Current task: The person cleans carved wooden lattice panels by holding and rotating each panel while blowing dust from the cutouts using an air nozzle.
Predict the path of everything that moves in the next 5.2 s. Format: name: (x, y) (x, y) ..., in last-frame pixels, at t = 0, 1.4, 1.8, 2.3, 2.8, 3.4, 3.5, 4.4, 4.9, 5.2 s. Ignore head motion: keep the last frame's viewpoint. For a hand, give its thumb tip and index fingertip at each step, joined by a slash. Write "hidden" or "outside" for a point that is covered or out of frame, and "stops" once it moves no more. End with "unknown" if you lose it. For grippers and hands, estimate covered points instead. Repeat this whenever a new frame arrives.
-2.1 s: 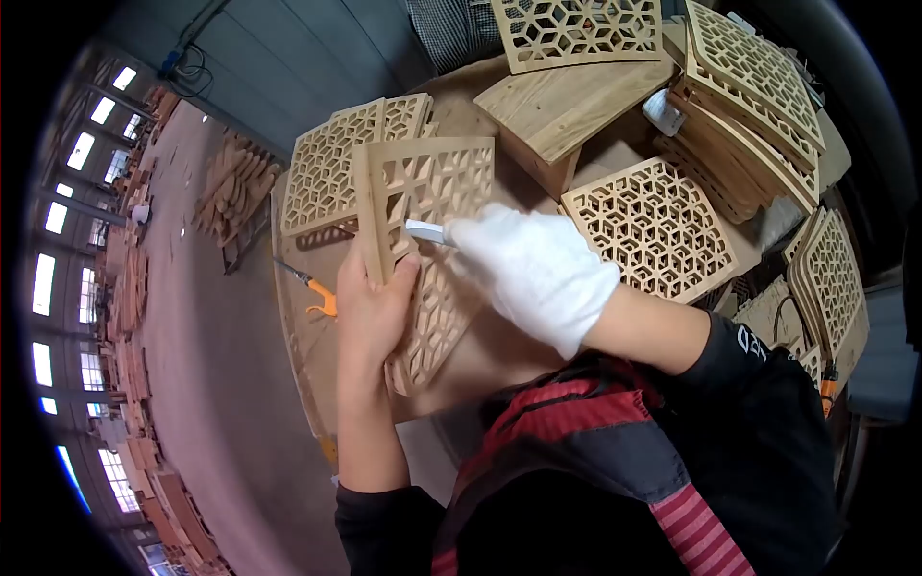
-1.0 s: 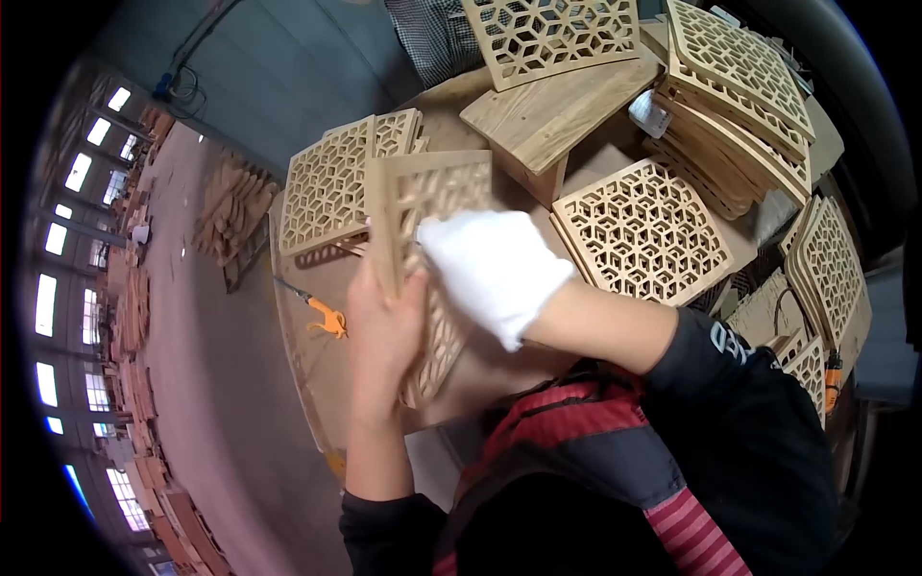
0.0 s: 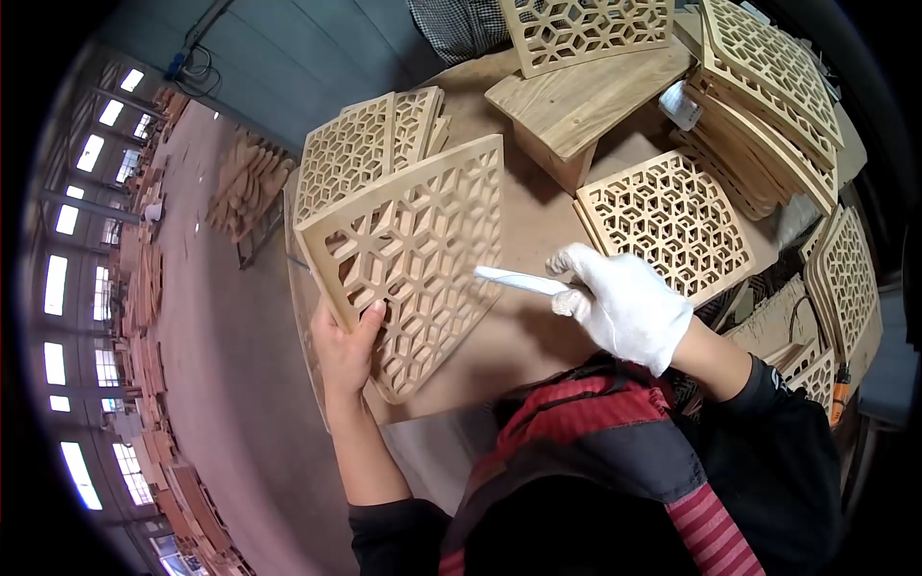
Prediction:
wooden lattice panel: (418, 259) (431, 289) (437, 284) (435, 285) (445, 280) (444, 287) (449, 282) (447, 271) (447, 273) (437, 274)
white-wrapped slim hand file: (530, 282) (462, 267) (454, 260) (447, 248) (471, 259) (460, 250) (477, 256) (517, 290) (489, 236) (471, 229)
left hand: (380, 300)/(363, 273) (413, 283)/(403, 241) (424, 276)/(422, 233) (423, 273)/(425, 232) (428, 273)/(429, 231) (439, 275)/(440, 232) (436, 273)/(435, 232) (421, 258)/(426, 221) (423, 263)/(406, 193) (421, 264)/(398, 192)
right hand: (562, 298)/(565, 272) (494, 284)/(512, 276) (464, 275)/(473, 276) (456, 269)/(456, 264) (479, 284)/(479, 273) (463, 270)/(474, 271) (502, 283)/(495, 279) (544, 311)/(546, 303) (515, 260)/(517, 255) (485, 250)/(492, 252)

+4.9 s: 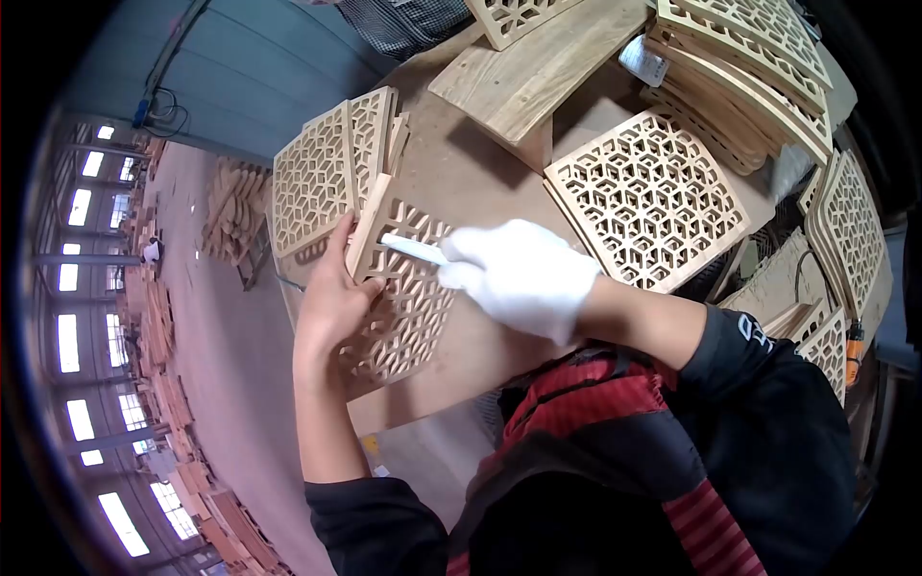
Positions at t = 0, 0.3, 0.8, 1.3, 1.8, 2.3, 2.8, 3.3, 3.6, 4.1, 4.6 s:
wooden lattice panel: (402, 288) (393, 290) (403, 286) (396, 288) (394, 276) (395, 276) (397, 277) (398, 270) (395, 270) (388, 275) (375, 277)
white-wrapped slim hand file: (422, 252) (404, 248) (416, 240) (399, 231) (498, 254) (474, 241) (438, 233) (444, 232) (442, 231) (503, 264) (484, 286)
left hand: (376, 282)/(349, 215) (374, 283)/(342, 214) (379, 277)/(354, 206) (382, 280)/(359, 213) (358, 266)/(353, 212) (362, 263)/(356, 230) (378, 268)/(366, 238) (379, 266)/(368, 236) (377, 264)/(364, 232) (337, 306)/(325, 283) (314, 363)/(300, 346)
right hand: (451, 275)/(458, 265) (418, 270)/(431, 266) (431, 266)/(443, 256) (407, 256)/(419, 245) (526, 271)/(527, 266) (502, 259)/(507, 257) (451, 239)/(454, 244) (457, 245)/(465, 248) (460, 242)/(472, 253) (533, 280)/(539, 276) (513, 303)/(521, 298)

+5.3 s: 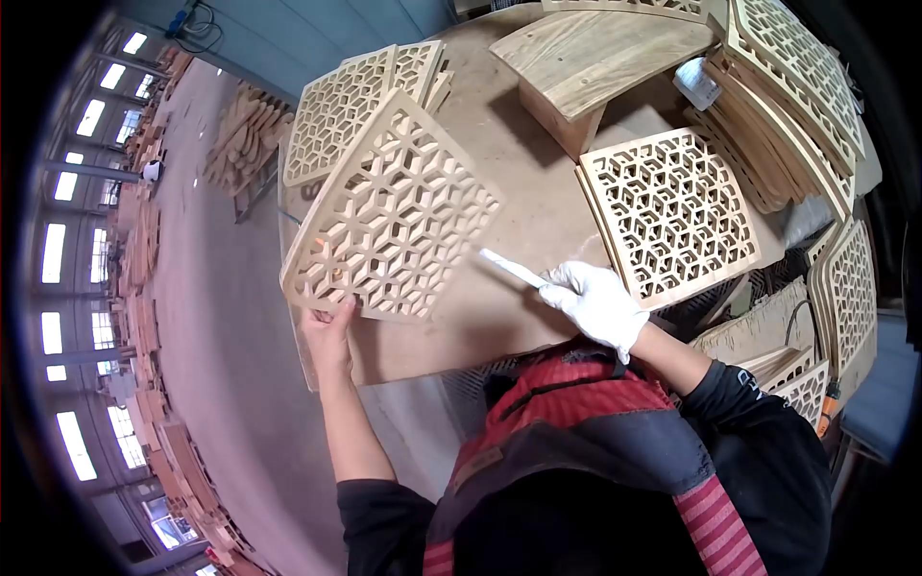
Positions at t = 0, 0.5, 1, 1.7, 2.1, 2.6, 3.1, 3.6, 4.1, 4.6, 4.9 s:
wooden lattice panel: (396, 216) (414, 252) (436, 264) (453, 275) (464, 284) (495, 302) (465, 315) (454, 321) stops
white-wrapped slim hand file: (519, 272) (537, 245) (566, 190) (588, 166) (596, 162) (582, 139) (564, 160) (559, 165) (554, 168) stops
left hand: (350, 297)/(326, 278) (346, 296)/(345, 288) (343, 307)/(354, 290) (344, 311)/(360, 295) (354, 317)/(372, 302) (424, 347)/(450, 340) (449, 439)/(459, 438) (459, 423)/(466, 419) (465, 430)/(468, 424) (470, 437)/(467, 430) (473, 441)/(468, 432)
right hand: (545, 293)/(552, 288) (564, 277)/(570, 272) (595, 229)/(592, 232) (612, 205)/(601, 211) (618, 194)/(603, 207) (568, 201)/(586, 207) (535, 220)/(550, 220) (535, 229)/(552, 225) (536, 229)/(547, 230) (536, 227)/(545, 236) (536, 230)/(546, 239)

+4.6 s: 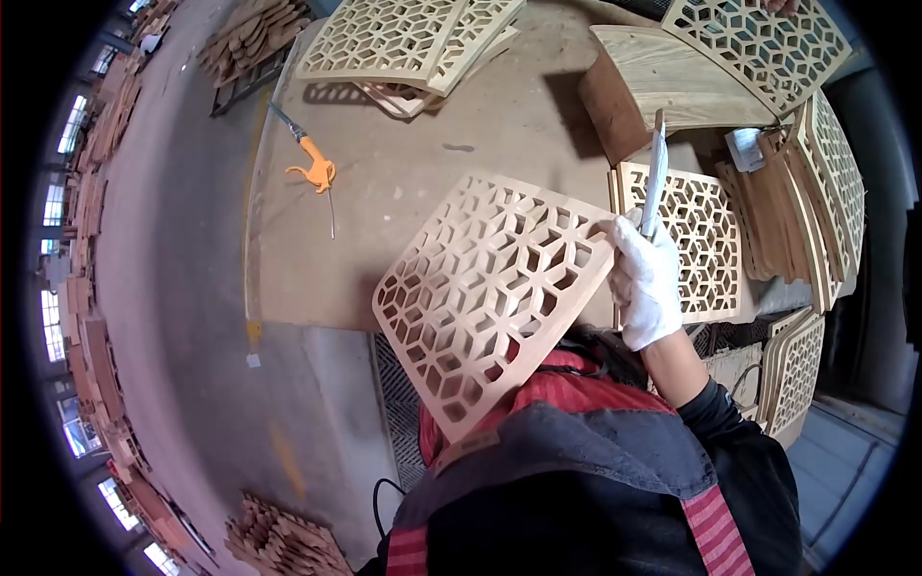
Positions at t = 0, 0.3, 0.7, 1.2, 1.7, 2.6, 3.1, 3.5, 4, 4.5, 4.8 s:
wooden lattice panel: (487, 294) (487, 294) (486, 300) (447, 305) (350, 190) (439, 204) (572, 248) (570, 259) (562, 265) (563, 269) (557, 272)
white-wrapped slim hand file: (655, 176) (656, 178) (662, 187) (640, 135) (464, 157) (636, 160) (697, 269) (718, 271) (731, 257) (745, 259) (744, 257)
left hand: (422, 411)/(416, 401) (424, 415)/(417, 403) (416, 450)/(404, 433) (414, 400)/(400, 363) (238, 220)/(258, 197) (276, 207)/(302, 190) (423, 179)/(444, 184) (434, 157)/(453, 166) (418, 170)/(447, 180) (429, 172)/(458, 184) (424, 184)/(454, 195)
right hand: (617, 221)/(622, 233) (617, 224)/(623, 237) (617, 234)/(627, 243) (577, 173)/(585, 197) (467, 226)/(466, 227) (639, 210)/(626, 218) (688, 295)/(669, 302) (702, 293)/(686, 297) (718, 284)/(694, 289) (734, 292)/(707, 291) (732, 290)/(706, 288)

